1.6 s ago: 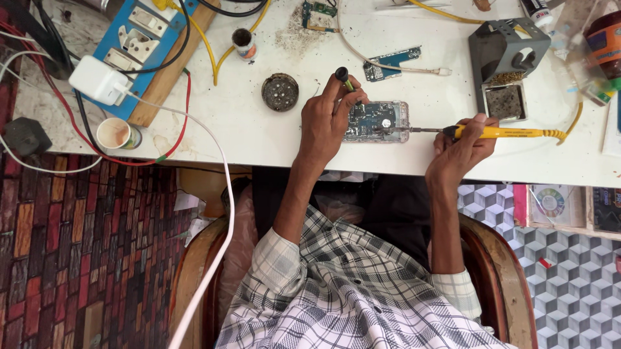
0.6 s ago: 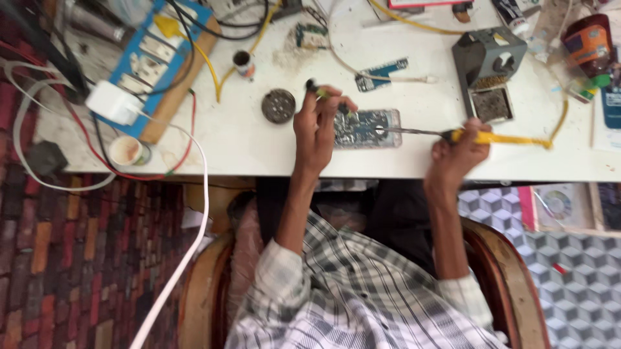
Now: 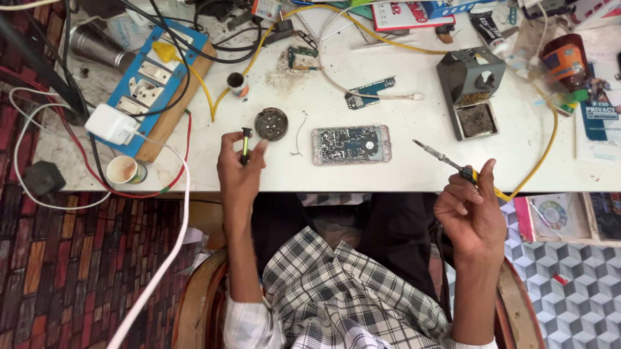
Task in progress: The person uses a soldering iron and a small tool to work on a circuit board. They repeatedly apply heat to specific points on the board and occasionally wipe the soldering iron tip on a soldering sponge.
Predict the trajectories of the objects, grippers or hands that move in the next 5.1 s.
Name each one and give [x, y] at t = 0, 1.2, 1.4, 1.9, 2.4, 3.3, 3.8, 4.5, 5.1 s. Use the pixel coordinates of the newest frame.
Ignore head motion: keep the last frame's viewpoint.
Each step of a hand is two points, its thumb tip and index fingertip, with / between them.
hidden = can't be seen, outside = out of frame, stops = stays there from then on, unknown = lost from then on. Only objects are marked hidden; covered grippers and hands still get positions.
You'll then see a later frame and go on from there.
yellow soldering iron: [464, 172] [469, 181] [470, 184] [476, 190] [479, 185] [475, 185] [462, 182] [464, 198] [475, 158]
small green and black screwdriver: [245, 146] [357, 153] [363, 163] [364, 190] [365, 201] [361, 203] [349, 201] [353, 195] [287, 143]
round dark metal tin: [272, 124] [382, 144] [386, 150] [376, 153] [373, 157] [366, 152] [358, 151] [366, 140] [295, 113]
left hand: [266, 143]/[249, 137] [390, 161]/[363, 122] [390, 171]/[367, 134] [375, 176]/[369, 142] [373, 178]/[364, 144] [355, 168]/[361, 148] [358, 169]/[348, 148] [364, 166]/[353, 140] [312, 129]/[277, 116]
right hand: [498, 163]/[478, 180] [479, 174]/[465, 174] [472, 175]/[464, 176] [474, 179]/[476, 183] [496, 184]/[477, 184] [485, 174]/[476, 180] [468, 177]/[464, 172] [469, 181]/[460, 192] [493, 157]/[476, 159]

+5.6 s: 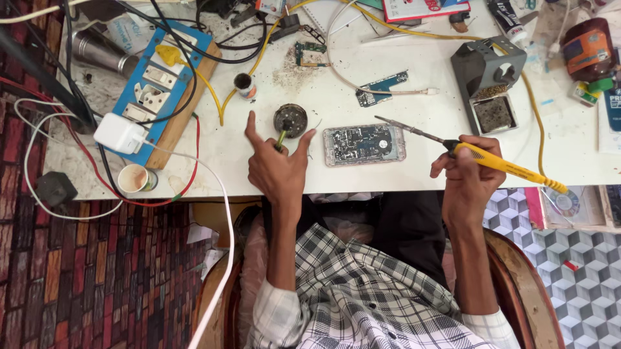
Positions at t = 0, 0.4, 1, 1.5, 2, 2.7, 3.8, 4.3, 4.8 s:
yellow soldering iron: [466, 151] [479, 150] [476, 150] [472, 134] [464, 149] [461, 144] [453, 146] [447, 145] [446, 145]
small green and black screwdriver: [281, 138] [312, 159] [313, 124] [319, 118] [325, 115] [322, 116] [332, 121] stops
left hand: [313, 133]/[251, 116] [323, 152]/[334, 151] [324, 119]/[317, 93] [325, 113]/[320, 86] [332, 113]/[337, 92] [332, 113]/[336, 100] [342, 116]/[349, 106] [342, 116]/[353, 110] [342, 116]/[351, 114]
right hand: [465, 146]/[462, 143] [473, 149]/[476, 141] [488, 136]/[480, 148] [477, 140]/[479, 128] [471, 144]/[463, 138] [478, 134]/[459, 140] [462, 133]/[450, 142] stops

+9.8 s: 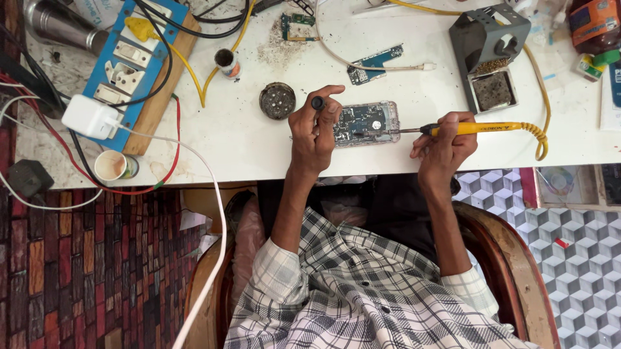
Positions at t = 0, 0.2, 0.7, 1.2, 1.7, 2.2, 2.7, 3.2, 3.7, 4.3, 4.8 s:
yellow soldering iron: [441, 129] [440, 129] [440, 128] [440, 128] [455, 123] [459, 118] [441, 119] [441, 119] [443, 118] [440, 118] [446, 121]
small green and black screwdriver: [320, 108] [319, 110] [330, 121] [321, 89] [324, 96] [317, 97] [321, 97] stops
left hand: [332, 100]/[342, 89] [331, 103]/[341, 91] [337, 111]/[341, 80] [329, 86]/[320, 47] [332, 90]/[334, 56] [324, 91]/[296, 60] [334, 91]/[316, 59] [336, 95]/[322, 67] stops
right hand: [456, 117]/[444, 125] [457, 116]/[442, 126] [452, 112]/[442, 122] [449, 114]/[440, 124] [474, 112]/[456, 117] [470, 100]/[460, 111] [455, 100]/[448, 114] [453, 101]/[446, 116] [456, 102]/[449, 115] [453, 102]/[446, 115] [460, 104]/[451, 119]

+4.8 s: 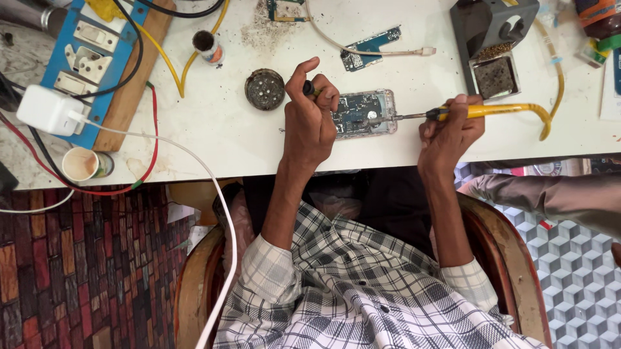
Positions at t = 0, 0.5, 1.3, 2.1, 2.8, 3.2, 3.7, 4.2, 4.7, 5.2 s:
yellow soldering iron: [448, 113] [448, 123] [444, 121] [441, 119] [439, 117] [437, 114] [436, 116] [438, 111] stops
right hand: [463, 95]/[453, 111] [469, 106]/[456, 120] [463, 107]/[451, 120] [459, 104]/[446, 112] [453, 101]/[440, 113] [450, 100]/[439, 111] [447, 99]/[438, 114] [446, 94]/[436, 109] stops

